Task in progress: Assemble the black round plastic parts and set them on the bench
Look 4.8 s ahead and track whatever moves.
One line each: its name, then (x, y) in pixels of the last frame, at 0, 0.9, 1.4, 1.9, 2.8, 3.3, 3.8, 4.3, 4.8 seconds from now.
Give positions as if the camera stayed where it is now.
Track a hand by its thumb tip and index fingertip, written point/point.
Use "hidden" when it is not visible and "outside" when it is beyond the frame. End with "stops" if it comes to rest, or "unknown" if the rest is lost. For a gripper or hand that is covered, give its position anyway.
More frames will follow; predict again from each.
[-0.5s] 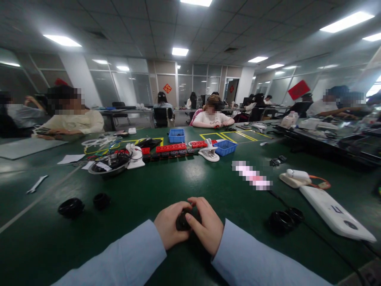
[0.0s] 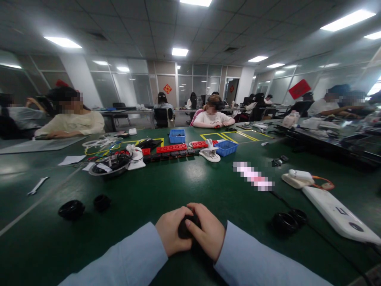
black round plastic part: (187, 226) (132, 175) (92, 188) (100, 193) (102, 200) (100, 201) (98, 202) stops
left hand: (188, 235)/(192, 218) (144, 182)/(141, 164) (97, 191)/(98, 180) (100, 200)/(101, 189) (103, 196)/(101, 192) (114, 194)/(105, 180) (144, 192)/(139, 177) outside/(200, 223) (201, 278)/(210, 240)
right hand: (189, 221)/(186, 208) (187, 225)/(184, 213) (187, 227)/(184, 215) (186, 230)/(182, 218) (186, 231)/(183, 219) (186, 235)/(184, 219) (187, 235)/(184, 220) (191, 229)/(187, 223) (190, 228)/(184, 220)

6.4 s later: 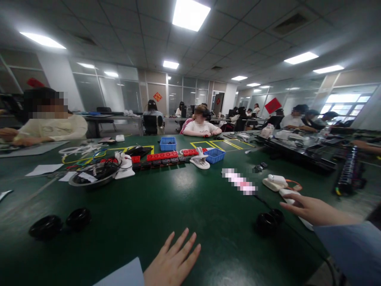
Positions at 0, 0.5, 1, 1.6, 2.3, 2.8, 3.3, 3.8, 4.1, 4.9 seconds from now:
black round plastic part: (266, 224) (266, 224) (266, 224) (171, 202) (156, 235) (153, 238) (151, 247) (154, 244) (155, 239) (157, 234)
left hand: outside/(202, 247) outside/(200, 246) outside/(201, 246) (182, 260)/(185, 228) (157, 245)/(159, 227) (154, 249)/(164, 220) (160, 262)/(170, 226) (154, 258)/(168, 230) (150, 253)/(167, 227) (156, 249)/(161, 232)

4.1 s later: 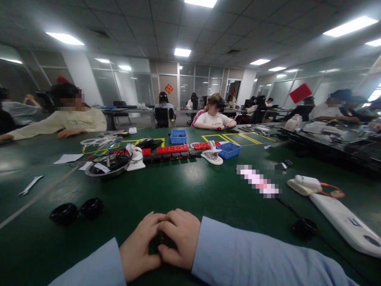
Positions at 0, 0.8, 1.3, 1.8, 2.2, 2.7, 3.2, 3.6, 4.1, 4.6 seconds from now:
left hand: (157, 252)/(174, 226) (163, 248)/(169, 231) (162, 249)/(172, 224) (163, 251)/(173, 226) (165, 254)/(166, 240) (170, 257)/(171, 232) (169, 257)/(173, 229) (170, 257)/(171, 239) (169, 255)/(173, 229) (168, 255)/(172, 232)
right hand: (159, 252)/(159, 232) (159, 248)/(163, 225) (160, 247)/(161, 228) (165, 254)/(154, 243) (164, 258)/(163, 273) (157, 244)/(165, 220) (167, 249)/(158, 236) (171, 252)/(159, 258) (166, 255)/(153, 238) (161, 241)/(169, 234)

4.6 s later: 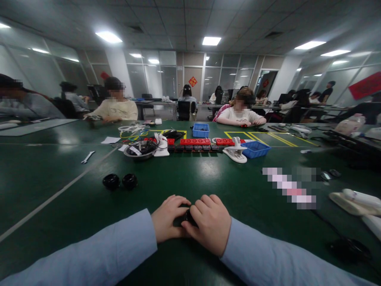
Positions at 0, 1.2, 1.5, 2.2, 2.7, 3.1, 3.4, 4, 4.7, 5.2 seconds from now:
right hand: (185, 220)/(192, 216) (197, 222)/(185, 212) (184, 222)/(192, 212) (199, 229)/(183, 219) (187, 232)/(188, 241) (185, 232)/(186, 208) (185, 223)/(194, 212) (189, 226)/(188, 211) (187, 231)/(183, 228) (184, 230)/(187, 206)

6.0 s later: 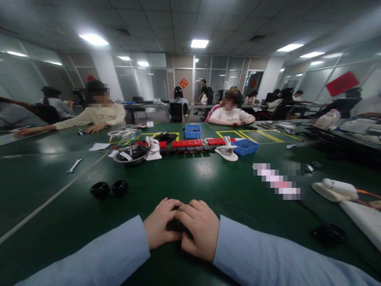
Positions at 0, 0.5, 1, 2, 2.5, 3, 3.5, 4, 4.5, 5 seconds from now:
right hand: (184, 234)/(176, 221) (181, 231)/(181, 239) (187, 228)/(180, 226) (183, 231)/(182, 224) (181, 236)/(180, 233) (186, 233)/(178, 221) (180, 229)/(182, 214) (181, 236)/(175, 223) (182, 237)/(172, 212) (177, 234)/(179, 215)

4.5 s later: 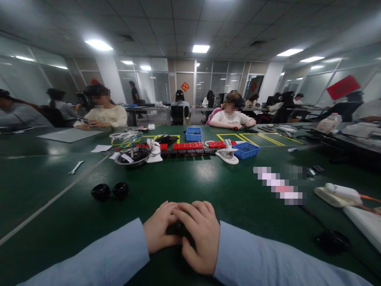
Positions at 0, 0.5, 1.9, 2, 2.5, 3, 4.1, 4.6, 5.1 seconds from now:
right hand: (182, 242)/(172, 215) (177, 238)/(179, 219) (183, 246)/(177, 229) (177, 241)/(178, 214) (180, 232)/(184, 221) (185, 239)/(176, 226) (180, 234)/(181, 220) (185, 239)/(177, 229) (188, 243)/(178, 236)

